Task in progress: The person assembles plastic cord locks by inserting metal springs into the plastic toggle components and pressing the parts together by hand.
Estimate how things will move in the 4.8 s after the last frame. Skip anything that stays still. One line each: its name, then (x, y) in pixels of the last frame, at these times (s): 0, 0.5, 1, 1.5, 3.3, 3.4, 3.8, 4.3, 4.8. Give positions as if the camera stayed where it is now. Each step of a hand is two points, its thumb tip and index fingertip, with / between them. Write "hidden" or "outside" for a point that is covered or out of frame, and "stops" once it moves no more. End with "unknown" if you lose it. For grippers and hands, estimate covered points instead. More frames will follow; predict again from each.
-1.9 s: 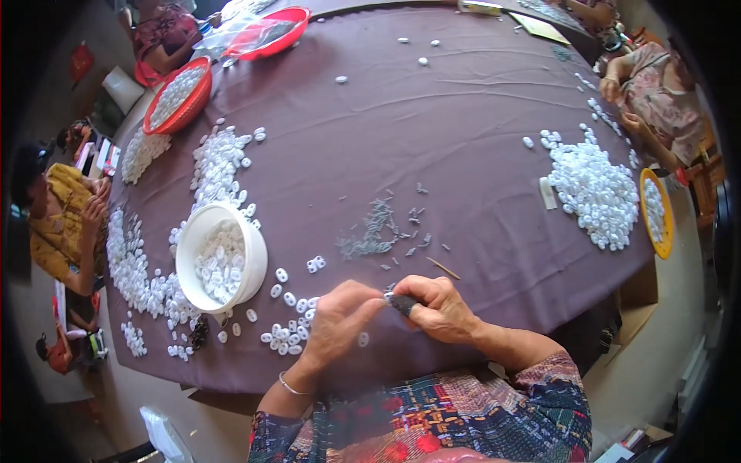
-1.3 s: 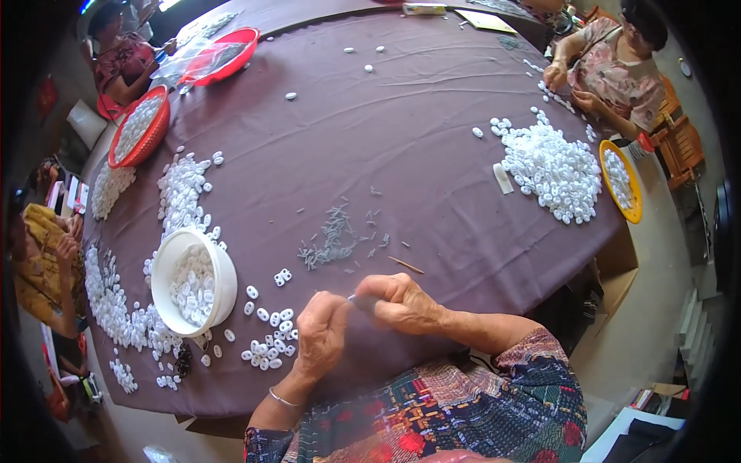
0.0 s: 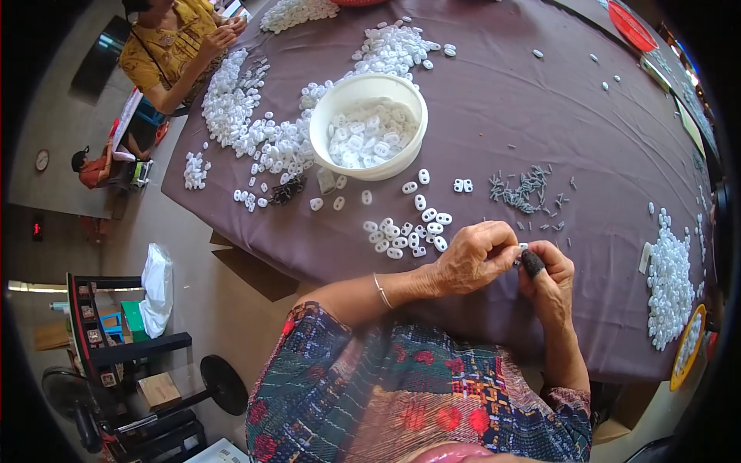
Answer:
white cord lock plunger: (522, 247) (523, 250) (509, 253) (505, 255) (530, 266) (530, 266) (536, 254) (526, 251) (521, 255)
white oval cord lock shell: (419, 201) (419, 201) (419, 201) (419, 201) (419, 201) (419, 201) (419, 201) (413, 198) (470, 234)
left hand: (513, 252)/(509, 250) (513, 254)/(509, 253) (503, 256)/(499, 258) (500, 257)/(493, 261) (518, 268)/(516, 261) (517, 268)/(516, 260) (494, 238)/(491, 224) (420, 200)/(404, 192) (468, 224)/(472, 221)
right hand: (528, 257)/(522, 256) (526, 264)/(521, 258) (522, 276)/(514, 258) (517, 283)/(509, 260) (530, 281)/(529, 272) (530, 280)/(529, 272) (539, 260)/(535, 259) (532, 259)/(527, 253) (530, 266)/(523, 258)

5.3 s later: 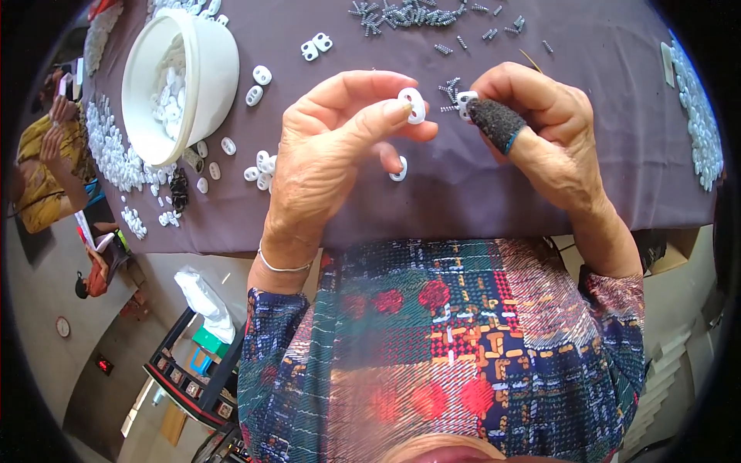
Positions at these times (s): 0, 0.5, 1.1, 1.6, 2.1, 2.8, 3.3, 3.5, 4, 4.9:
white cord lock plunger: (467, 104) (459, 105) (452, 110) (448, 111) (445, 115) (444, 110) (444, 101) (440, 98) (446, 104) (452, 111)
white oval cord lock shell: (412, 105) (428, 111) (435, 114) (432, 111) (432, 116) (434, 110) (434, 108) (429, 105) (434, 110) (440, 119)
left hand: (398, 101)/(406, 82) (419, 107)/(418, 96) (429, 114)/(425, 98) (424, 113)/(421, 97) (425, 116)/(421, 100) (426, 113)/(425, 99) (421, 103)/(418, 93) (412, 99)/(415, 88) (428, 108)/(422, 95) (427, 110)/(432, 103)
right hand: (477, 111)/(475, 107) (482, 117)/(475, 111) (477, 122)/(474, 113) (476, 120)/(467, 112) (469, 119)/(461, 116) (465, 115)/(457, 116) (470, 114)/(457, 104) (475, 115)/(461, 101) (479, 113)/(469, 103) (477, 122)/(468, 118)

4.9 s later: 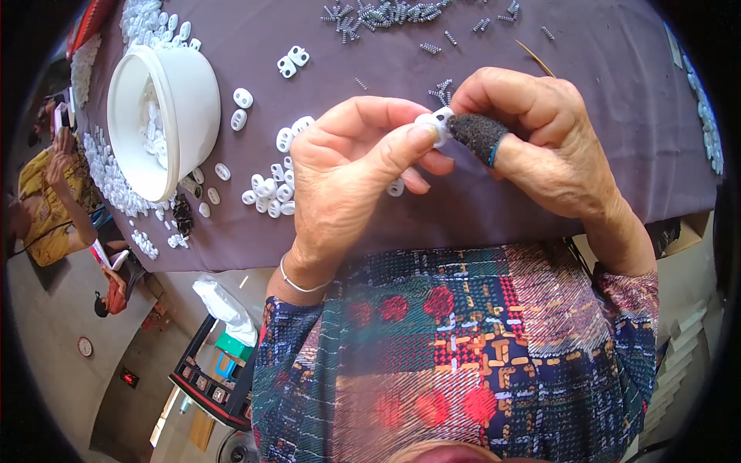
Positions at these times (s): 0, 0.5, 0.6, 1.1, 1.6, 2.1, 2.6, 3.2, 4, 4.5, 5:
white cord lock plunger: (443, 118) (442, 121) (440, 121) (438, 115) (443, 117) (446, 128) (449, 140) (452, 145) (456, 132) (446, 134) (450, 136)
white oval cord lock shell: (431, 130) (430, 131) (429, 131) (429, 124) (435, 126) (441, 134) (445, 145) (450, 149) (448, 134) stops
left hand: (415, 121)/(422, 109) (421, 132)/(420, 119) (422, 134)/(419, 120) (424, 126)/(418, 114) (421, 124)/(420, 111) (431, 135)/(429, 126) (434, 143)/(432, 132) (440, 143)/(438, 133) (428, 136)/(430, 127) (430, 136)/(434, 131) (437, 137)/(435, 126)
right hand: (471, 128)/(462, 123) (469, 128)/(460, 123) (468, 126)/(457, 124) (466, 122)/(456, 121) (440, 158)/(447, 106) (452, 162)/(472, 133) (452, 174)/(474, 147) (455, 178)/(475, 151) (437, 164)/(445, 90) (445, 156)/(440, 116) (443, 156)/(438, 111)

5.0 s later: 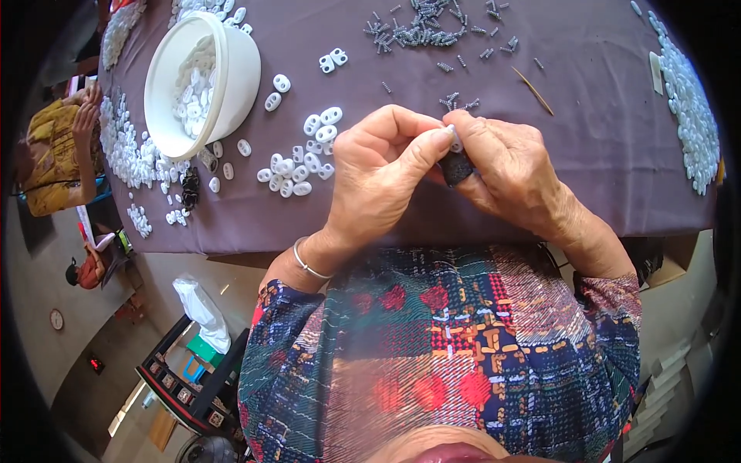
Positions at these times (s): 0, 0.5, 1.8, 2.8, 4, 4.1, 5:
white oval cord lock shell: (272, 102) (272, 102) (272, 102) (373, 115) (368, 91) (363, 92) (372, 115)
white cord lock plunger: hidden hidden (391, 122) (391, 122) hidden hidden (457, 95)
left hand: (446, 134)/(444, 129) (440, 131)/(442, 127) (245, 123)/(227, 118) (366, 118)/(355, 108) (373, 97)/(364, 87) (369, 98)/(360, 88) (374, 103)/(366, 90)
right hand: (446, 157)/(448, 117) (449, 155)/(450, 111) (468, 158)/(453, 104) (494, 107)/(470, 80) (435, 119)/(415, 107) (430, 123)/(415, 112) (472, 106)/(455, 75)

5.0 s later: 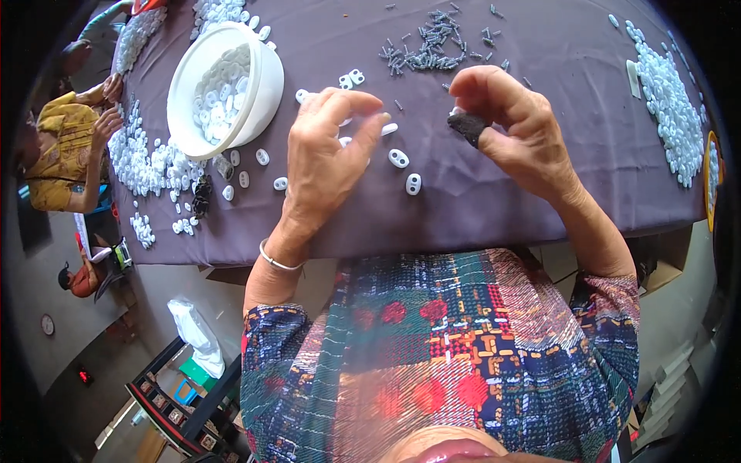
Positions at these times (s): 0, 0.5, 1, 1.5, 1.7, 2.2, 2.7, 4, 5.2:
white cord lock plunger: (455, 112) (434, 124) (437, 92) (431, 146) (432, 147) (437, 123) (430, 128) stops
small metal spring: (398, 104) (398, 104) (398, 104) (394, 107) (393, 109) (405, 124) (423, 133) (428, 130) hidden
left hand: (381, 122)/(374, 110) (436, 131)/(429, 128) (372, 104)/(367, 94) (385, 115)/(380, 102) (385, 113)/(379, 104) (397, 130)/(388, 108) (419, 137)/(408, 118) (421, 137)/(409, 117) (427, 137)/(414, 113)
right hand: (468, 123)/(453, 95) (461, 131)/(426, 78) (458, 112)/(444, 100) (463, 159)/(450, 138) (463, 165)/(450, 142) (463, 139)/(450, 123) (460, 139)/(442, 128) (460, 137)/(448, 128) (465, 141)/(444, 132)

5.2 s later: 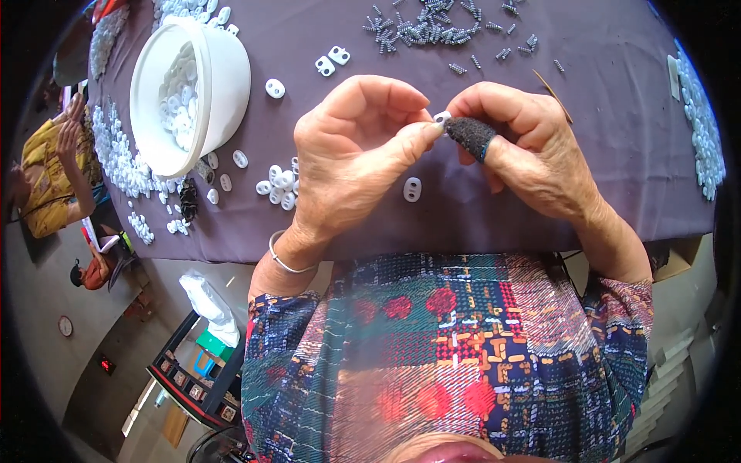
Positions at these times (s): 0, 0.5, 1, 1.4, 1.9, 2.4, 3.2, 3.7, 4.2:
white oval cord lock shell: (372, 120) (372, 120) (372, 120) (372, 120) (372, 120) (386, 113) (424, 116) (431, 117) (436, 120)
white cord lock plunger: (442, 118) (452, 110) (448, 115) (448, 118) (444, 100) (446, 107) (452, 104) (446, 112) (447, 115)
small metal spring: hidden (438, 119) (435, 115) (433, 111) (430, 107) (432, 114) (439, 111) hidden hidden
left hand: (432, 127)/(417, 97) (433, 135)/(417, 110) (437, 134)/(429, 126) (436, 135)/(427, 131) (333, 100)/(319, 90) (387, 113)/(379, 89) (418, 114)/(416, 106) (422, 121)/(420, 106) (428, 126)/(425, 109)
right hand: (480, 133)/(454, 119) (483, 123)/(462, 117) (488, 128)/(461, 117) (485, 129)/(458, 118) (456, 104)/(448, 110) (464, 111)/(453, 114) (483, 116)/(461, 106) (488, 127)/(460, 111) (488, 126)/(460, 114)

